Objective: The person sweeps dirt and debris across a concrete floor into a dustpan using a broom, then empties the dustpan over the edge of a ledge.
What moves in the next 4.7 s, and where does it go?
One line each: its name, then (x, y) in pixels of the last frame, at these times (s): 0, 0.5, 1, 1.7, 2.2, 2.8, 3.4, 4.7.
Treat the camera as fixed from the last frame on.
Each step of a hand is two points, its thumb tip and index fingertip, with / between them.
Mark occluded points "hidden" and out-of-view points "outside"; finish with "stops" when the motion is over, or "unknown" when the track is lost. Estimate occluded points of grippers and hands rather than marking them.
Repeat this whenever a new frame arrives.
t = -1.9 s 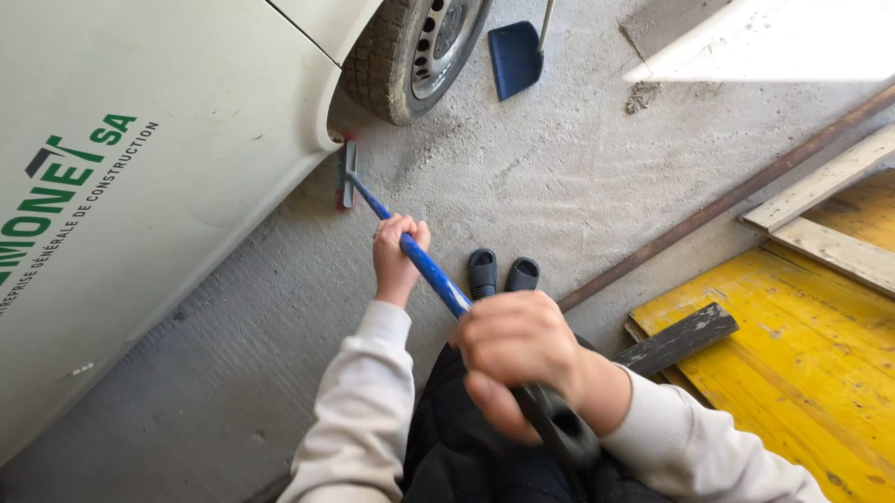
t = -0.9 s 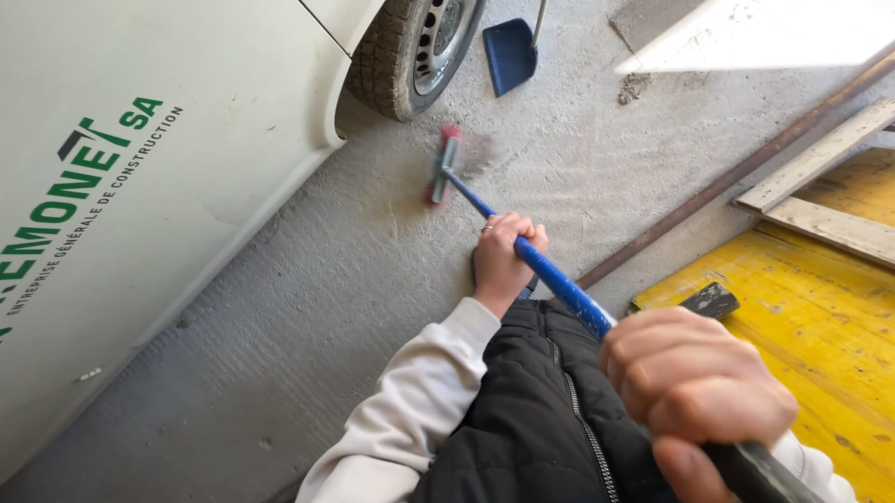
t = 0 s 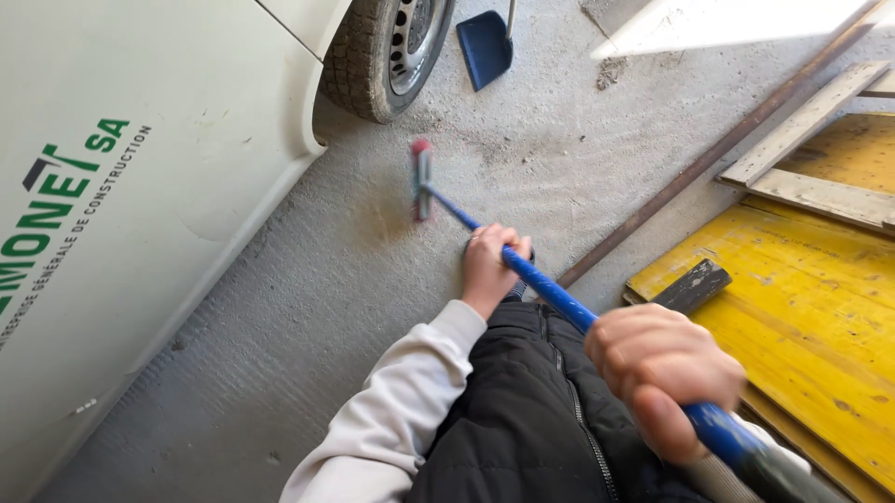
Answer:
blue-handled broom with red bristles: (522, 267) (565, 255) (460, 217) (521, 204) (564, 215) (628, 235) (716, 183) (856, 191)
left hand: (526, 239)/(513, 258) (580, 236)/(559, 248) (453, 201)/(443, 215) (512, 194)/(500, 205) (545, 204)/(531, 217) (605, 231)/(582, 238) (667, 180)/(647, 185) (744, 205)/(726, 210)
right hand: (639, 398)/(645, 412) (624, 415)/(638, 422) (514, 252)/(528, 290) (602, 245)/(598, 300) (725, 297)/(712, 345) (857, 404)/(791, 403) outside/(871, 294) outside

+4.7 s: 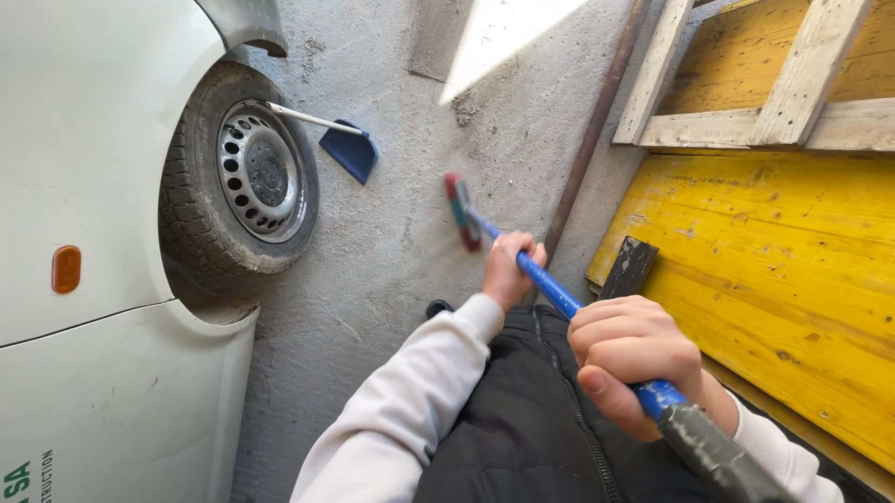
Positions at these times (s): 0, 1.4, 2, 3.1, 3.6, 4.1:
blue-handled broom with red bristles: (534, 271) (481, 275) (496, 160) (372, 86) hidden hidden
blue dustpan with long white handle: (350, 147) (350, 147) (350, 147) (342, 145) (349, 149) (360, 166)
left hand: (541, 248)/(527, 261) (476, 263)/(465, 277) (524, 155)/(507, 159) (289, 133)/(286, 127) (312, 139)/(310, 135) (308, 218)/(311, 208)
right hand: (584, 377)/(621, 383) (575, 305)/(590, 344) (487, 295)/(532, 312) (447, 214)/(480, 232) unknown

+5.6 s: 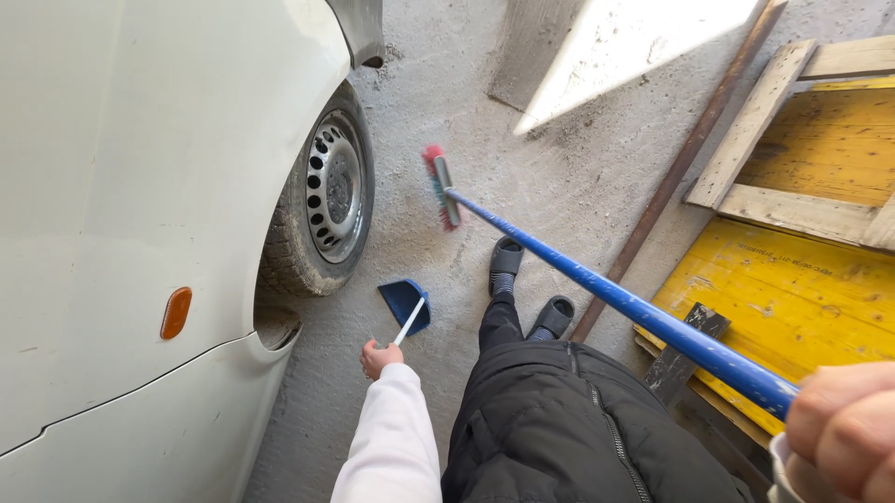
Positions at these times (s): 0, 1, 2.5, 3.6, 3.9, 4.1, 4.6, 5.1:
blue-handled broom with red bristles: (545, 253) (673, 269) outside (792, 383) (811, 390) (828, 323) (832, 338) (874, 344)
left hand: (389, 344)/(375, 339) (621, 250)/(605, 245) (670, 480)/(664, 466) (695, 325)/(673, 321) (699, 352)/(676, 341) (713, 298)/(693, 290) (715, 310)/(692, 302) (735, 302)/(706, 290)
right hand: (741, 444)/(876, 501) outside outside outside outside outside outside outside

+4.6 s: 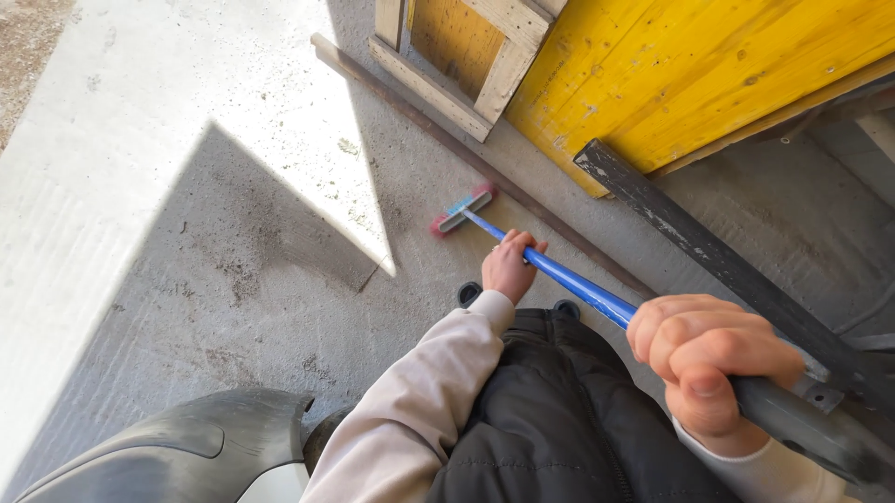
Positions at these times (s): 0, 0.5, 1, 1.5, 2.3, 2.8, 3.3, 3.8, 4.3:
blue-handled broom with red bristles: (541, 261) (543, 254) (669, 274) (645, 180) (666, 124) (633, 113) (593, 88) (538, 64) (462, 22)
left hand: (542, 243)/(533, 254) (533, 237)/(520, 254) (658, 281)/(639, 275) (612, 206)/(617, 197) (640, 155)/(637, 148) (619, 143)/(620, 135) (601, 130)/(600, 121) (573, 120)/(572, 114) (505, 91)/(504, 84)
right hand: (690, 369)/(687, 378) (819, 451)/(761, 427) outside/(894, 490) (805, 212)/(814, 203) outside (839, 90)/(857, 88) outside/(788, 39) outside outside

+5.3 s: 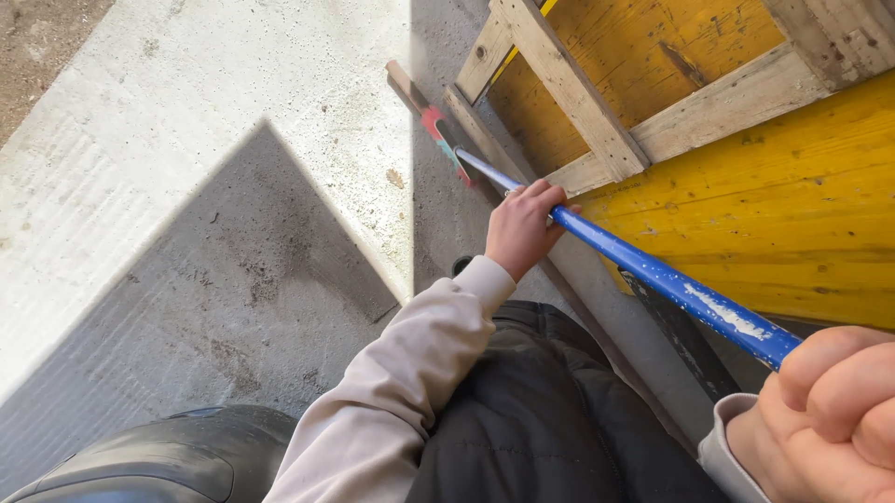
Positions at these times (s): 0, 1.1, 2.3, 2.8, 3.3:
blue-handled broom with red bristles: (571, 222) (485, 210) (590, 213) (654, 154) (665, 99)
left hand: (579, 209)/(558, 212) (507, 195)/(492, 207) (604, 212)/(588, 206) (656, 165)/(655, 143) (653, 132)/(647, 124)
right hand: (886, 360)/(876, 408) (526, 326)/(552, 314) unknown

